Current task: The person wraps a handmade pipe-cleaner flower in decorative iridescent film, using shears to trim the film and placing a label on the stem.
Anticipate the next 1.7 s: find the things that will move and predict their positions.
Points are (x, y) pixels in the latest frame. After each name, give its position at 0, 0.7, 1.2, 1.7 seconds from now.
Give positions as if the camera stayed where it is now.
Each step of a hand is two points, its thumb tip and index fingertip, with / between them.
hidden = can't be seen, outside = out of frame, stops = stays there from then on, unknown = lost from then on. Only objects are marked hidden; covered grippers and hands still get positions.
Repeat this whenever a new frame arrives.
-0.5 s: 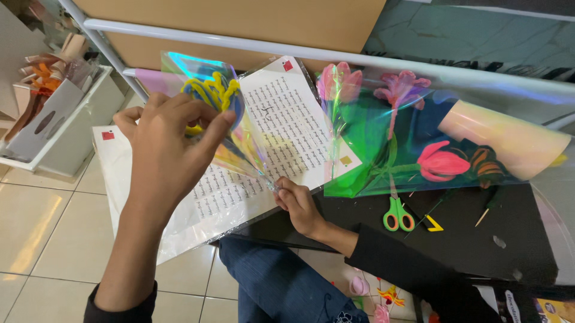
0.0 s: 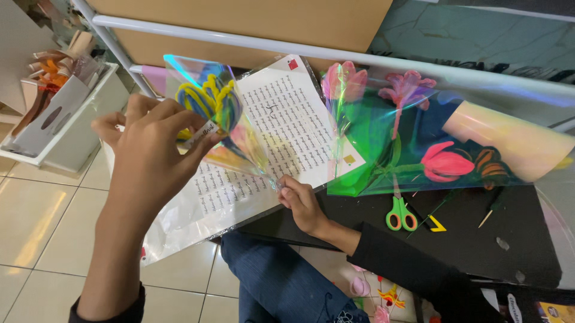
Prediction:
small white printed label: (203, 132) (195, 138) (199, 139) (215, 134)
left hand: (227, 144)/(206, 137) (196, 160)/(183, 145) (193, 163)/(187, 150) (175, 128)/(201, 129)

